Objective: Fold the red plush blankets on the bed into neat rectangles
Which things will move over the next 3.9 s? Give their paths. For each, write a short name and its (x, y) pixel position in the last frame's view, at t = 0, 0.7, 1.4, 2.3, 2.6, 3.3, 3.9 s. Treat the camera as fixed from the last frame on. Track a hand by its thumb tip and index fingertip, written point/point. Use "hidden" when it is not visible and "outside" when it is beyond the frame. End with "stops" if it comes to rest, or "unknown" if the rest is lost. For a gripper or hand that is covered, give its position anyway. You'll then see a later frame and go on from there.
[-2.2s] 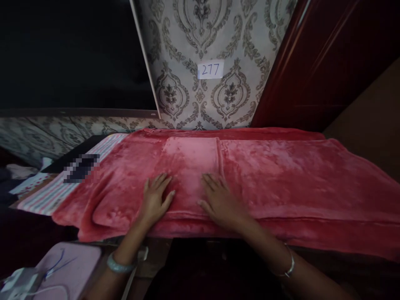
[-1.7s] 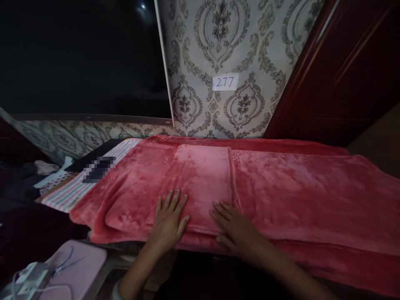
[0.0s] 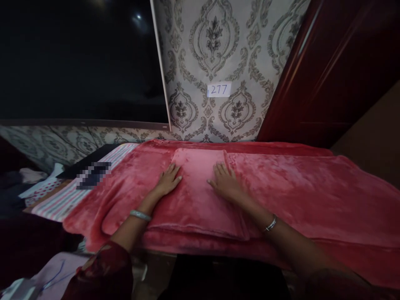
left hand: (179, 178)/(179, 168) (185, 213)/(182, 192) (190, 231)/(193, 208) (192, 169)/(191, 161) (192, 170)/(191, 162) (193, 161)/(192, 155) (193, 157)/(189, 152)
right hand: (208, 182)/(213, 168) (209, 219)/(212, 196) (201, 245)/(194, 216) (201, 182)/(207, 168) (203, 172)/(208, 161) (204, 160)/(208, 154) (204, 160)/(208, 154)

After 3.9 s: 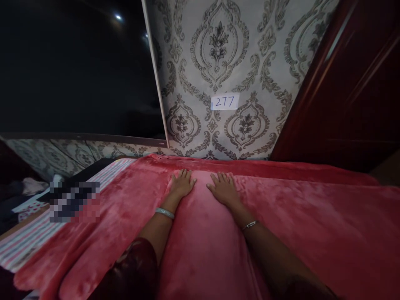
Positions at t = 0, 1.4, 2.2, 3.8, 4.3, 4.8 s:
pinkish-red plush blanket: (269, 232) (269, 232) (269, 232) (252, 231) (247, 231) (234, 207)
left hand: (194, 179)/(191, 172) (192, 183)/(194, 176) (199, 219)/(198, 200) (135, 281)/(138, 268) unknown
right hand: (208, 185)/(212, 175) (189, 213)/(193, 194) (213, 266)/(217, 231) (196, 180)/(194, 168) (196, 181)/(193, 174) (195, 141)/(199, 140)

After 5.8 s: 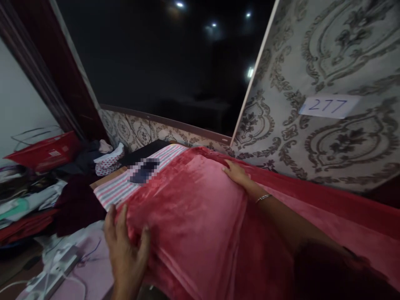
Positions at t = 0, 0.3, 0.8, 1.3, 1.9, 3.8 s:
pinkish-red plush blanket: (241, 233) (252, 241) (252, 241) (252, 241) (239, 215) (243, 214)
left hand: (148, 223)/(128, 202) (209, 248)/(218, 222) (229, 264)/(239, 234) (271, 280)/(275, 250) outside outside
right hand: (223, 168)/(224, 161) (239, 183)/(238, 174) (260, 210)/(257, 193) outside/(395, 266) unknown

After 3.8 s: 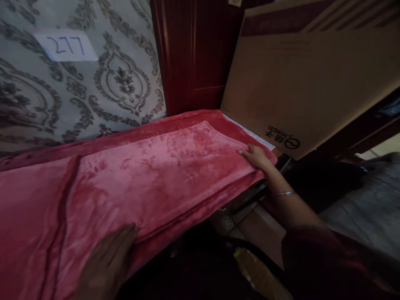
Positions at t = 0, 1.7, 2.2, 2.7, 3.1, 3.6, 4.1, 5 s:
pinkish-red plush blanket: (106, 200) (135, 210) (138, 212) (124, 205) (123, 207) (119, 207) (122, 210) (120, 197)
left hand: (123, 251)/(139, 230) (122, 148)/(120, 154) (110, 149)/(108, 157) (100, 153)/(98, 159) (99, 151)/(99, 160) (102, 148)/(100, 157) (112, 146)/(110, 154) (143, 155)/(143, 148)

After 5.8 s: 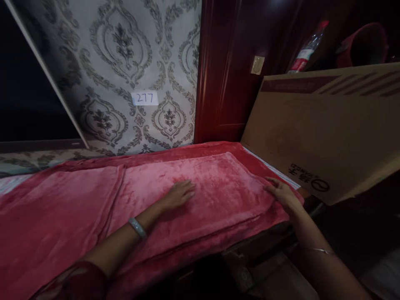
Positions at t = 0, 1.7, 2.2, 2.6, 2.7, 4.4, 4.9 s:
pinkish-red plush blanket: (144, 208) (132, 220) (126, 221) (127, 215) stops
right hand: (262, 185)/(261, 177) (149, 250)/(134, 231) (142, 258)/(132, 241) (210, 208)/(205, 196) (220, 206)/(217, 193) (222, 234)/(213, 209) (222, 214)/(214, 203)

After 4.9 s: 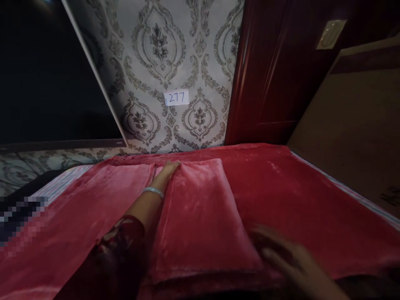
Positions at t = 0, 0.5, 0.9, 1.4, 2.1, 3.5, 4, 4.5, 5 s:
right hand: (261, 240)/(251, 223) (214, 158)/(214, 159) (213, 161)/(215, 163) (213, 160)/(214, 163) (214, 160)/(214, 163) (240, 196)/(235, 185) (231, 225)/(233, 199) (236, 222)/(234, 202) (233, 225)/(234, 202)

